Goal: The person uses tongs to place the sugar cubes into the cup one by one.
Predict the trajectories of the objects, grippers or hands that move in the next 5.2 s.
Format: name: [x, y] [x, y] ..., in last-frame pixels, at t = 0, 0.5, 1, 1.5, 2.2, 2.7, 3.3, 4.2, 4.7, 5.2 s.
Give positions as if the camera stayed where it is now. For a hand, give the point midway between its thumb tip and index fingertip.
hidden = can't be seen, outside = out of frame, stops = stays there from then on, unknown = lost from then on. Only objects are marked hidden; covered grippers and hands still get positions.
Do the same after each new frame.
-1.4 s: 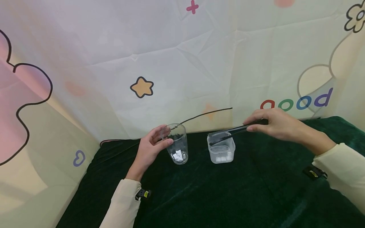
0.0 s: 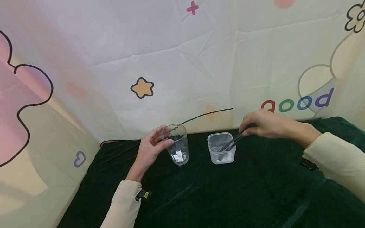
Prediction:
black metal tongs: [237, 139] [236, 141] [236, 141] [235, 140] [237, 130] [230, 122] [211, 120] [204, 129] stops
white sugar cube: hidden hidden hidden [215, 152] [212, 139] [200, 129] [181, 126] [176, 132] [176, 133] [179, 153]
right hand: [238, 133] [236, 135] [236, 137] [240, 133] [246, 124] [240, 118] [222, 118] [216, 126] stops

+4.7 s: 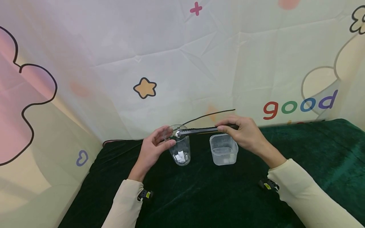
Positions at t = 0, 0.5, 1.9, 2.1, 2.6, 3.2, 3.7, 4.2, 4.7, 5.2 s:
black metal tongs: [206, 130] [206, 130] [239, 123] [241, 126] [245, 134] [245, 138] [246, 141] [244, 144] [243, 143] [241, 144]
white sugar cube: [178, 134] [181, 153] [181, 153] [181, 153] [181, 153] hidden hidden hidden hidden hidden
right hand: [218, 127] [219, 127] [248, 120] [250, 124] [250, 130] [248, 133] [248, 135] [245, 137] stops

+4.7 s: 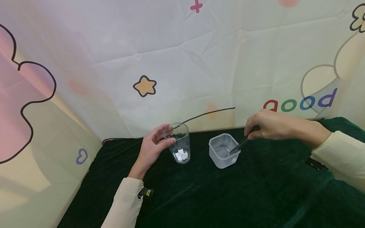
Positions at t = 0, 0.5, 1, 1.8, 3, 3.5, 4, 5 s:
black metal tongs: [242, 141] [240, 142] [240, 141] [240, 132] [220, 119] [211, 125] [208, 129] [206, 131]
white sugar cube: hidden hidden [222, 156] [216, 145] [185, 123] [179, 126] hidden hidden
right hand: [244, 137] [243, 136] [243, 135] [246, 128] [231, 118] [222, 123] [219, 128] [219, 134]

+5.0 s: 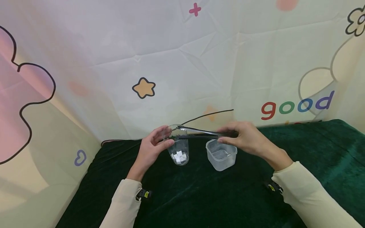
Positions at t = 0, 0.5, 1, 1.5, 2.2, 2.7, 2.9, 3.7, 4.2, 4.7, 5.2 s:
black metal tongs: [205, 133] [207, 132] [228, 124] [243, 126] [245, 135] [243, 136] [242, 136] [236, 139] [236, 140] [236, 138] [240, 135]
right hand: [218, 136] [222, 133] [238, 124] [251, 123] [251, 129] [247, 130] [246, 130] [238, 131] [237, 133] [240, 131] [246, 130]

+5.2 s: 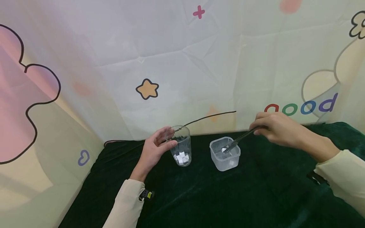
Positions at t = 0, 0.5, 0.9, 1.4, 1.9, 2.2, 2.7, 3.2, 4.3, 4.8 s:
black metal tongs: [243, 136] [245, 130] [242, 129] [226, 124] [210, 128] [208, 131] [208, 132] [208, 130] [235, 124] [244, 131]
white sugar cube: [224, 150] [218, 140] [211, 134] [195, 127] [181, 130] [180, 133] [182, 147] hidden hidden hidden
right hand: [249, 131] [254, 127] [252, 125] [237, 123] [222, 127] [220, 129] [219, 130] [221, 129] [245, 121] [251, 127]

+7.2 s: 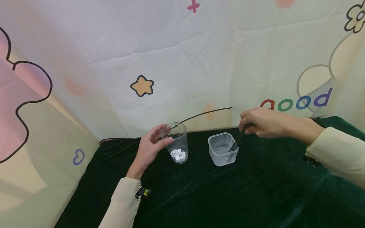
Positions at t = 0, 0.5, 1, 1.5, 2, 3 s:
black metal tongs: [239, 137] [239, 137] [242, 134] [242, 129] [232, 119] [208, 122]
white sugar cube: hidden hidden [222, 150] [214, 139] [201, 124] [178, 125]
right hand: [240, 132] [241, 132] [246, 129] [251, 125] [243, 118] [219, 120]

